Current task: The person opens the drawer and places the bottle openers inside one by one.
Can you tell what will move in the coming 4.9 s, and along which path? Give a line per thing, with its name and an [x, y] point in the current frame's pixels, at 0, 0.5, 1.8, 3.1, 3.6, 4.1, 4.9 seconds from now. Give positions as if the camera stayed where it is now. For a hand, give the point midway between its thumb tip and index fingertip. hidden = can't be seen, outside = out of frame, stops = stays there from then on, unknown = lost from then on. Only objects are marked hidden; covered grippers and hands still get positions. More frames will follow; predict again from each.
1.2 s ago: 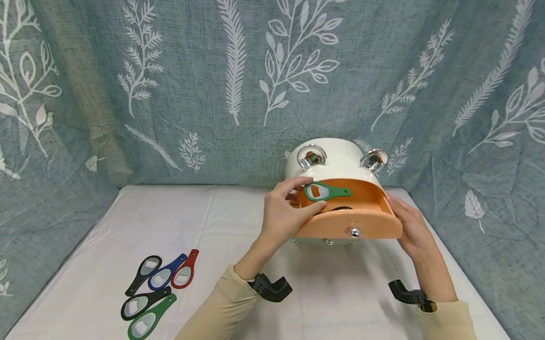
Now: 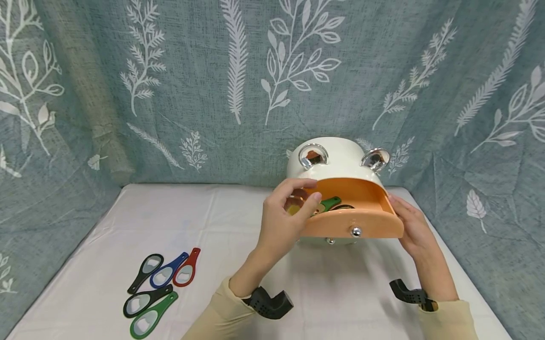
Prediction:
orange drawer: [349, 214] [349, 214] [349, 214] [341, 199] [340, 194] stops
left hand: [307, 191] [329, 216] [345, 228] [336, 207] [333, 198] [333, 194] [325, 209]

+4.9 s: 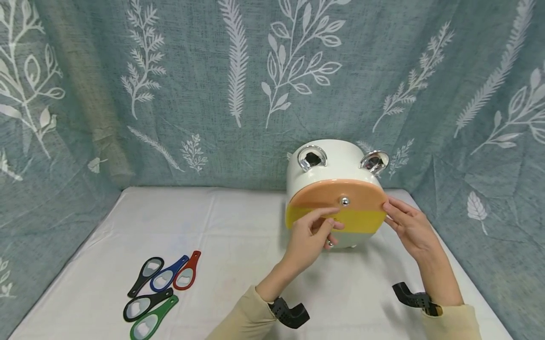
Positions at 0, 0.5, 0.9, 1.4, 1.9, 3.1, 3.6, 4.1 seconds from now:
yellow drawer: [337, 220] [337, 220] [337, 220] [335, 223] [335, 223] [336, 225] [340, 230] [341, 233]
left hand: [324, 214] [321, 218] [323, 223] [325, 224] [326, 224] [329, 227] [332, 236] [332, 241]

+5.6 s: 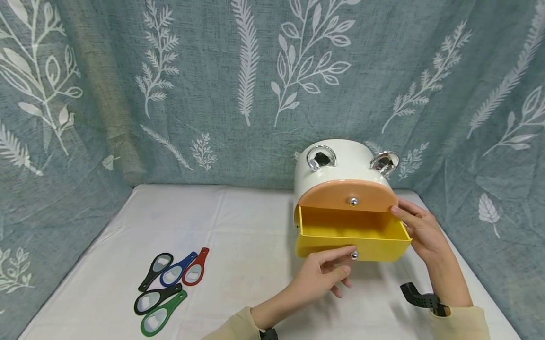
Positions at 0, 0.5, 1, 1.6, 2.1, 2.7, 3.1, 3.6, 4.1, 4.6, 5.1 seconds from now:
red bottle opener: [196, 268] [196, 268] [196, 268] [196, 268] [196, 268] [195, 268] [202, 272] [206, 273] [206, 272] [206, 275] [205, 279]
left hand: [340, 255] [275, 283] [210, 261] [177, 252] [178, 252] [191, 255] [199, 260] [206, 268] [203, 269] [203, 274] [201, 279]

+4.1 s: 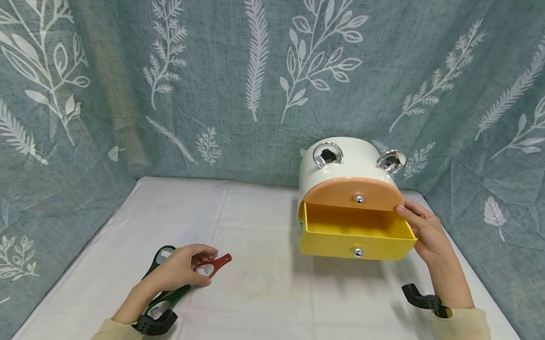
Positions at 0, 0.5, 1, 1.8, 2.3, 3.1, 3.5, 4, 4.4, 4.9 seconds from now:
red bottle opener: [211, 267] [211, 270] [210, 274] [209, 274] [208, 271] [207, 273] [207, 273] stops
left hand: [208, 264] [208, 268] [206, 273] [203, 273] [202, 269] [203, 272] [200, 272] [199, 277] [199, 275] [204, 275]

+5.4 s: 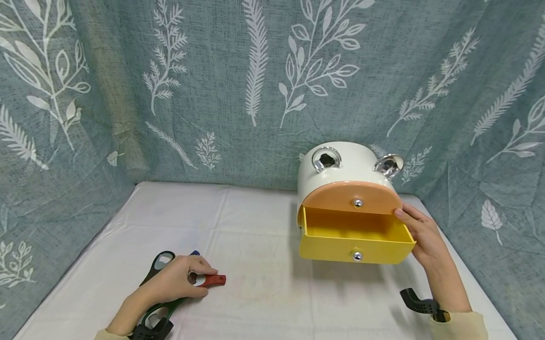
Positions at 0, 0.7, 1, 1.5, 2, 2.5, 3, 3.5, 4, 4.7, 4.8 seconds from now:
red bottle opener: [206, 280] [209, 273] [212, 270] [221, 260] [239, 240] [277, 214] [314, 213] [336, 218] [348, 221] [336, 234] [336, 234]
left hand: [206, 279] [210, 272] [214, 269] [223, 260] [241, 240] [277, 216] [313, 215] [332, 220] [342, 223] [331, 218] [328, 219]

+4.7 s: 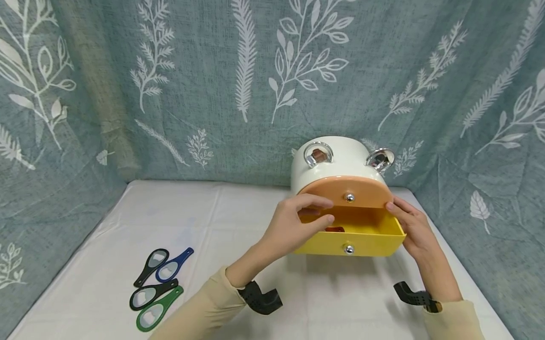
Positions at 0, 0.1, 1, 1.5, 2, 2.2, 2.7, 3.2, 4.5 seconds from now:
blue bottle opener: [174, 266] [174, 266] [174, 266] [174, 266] [178, 265] [178, 264] [184, 264] [182, 265] [186, 269]
left hand: [321, 213] [318, 215] [196, 238] [177, 246] [180, 254] [180, 255] [185, 260] [183, 263] [187, 271]

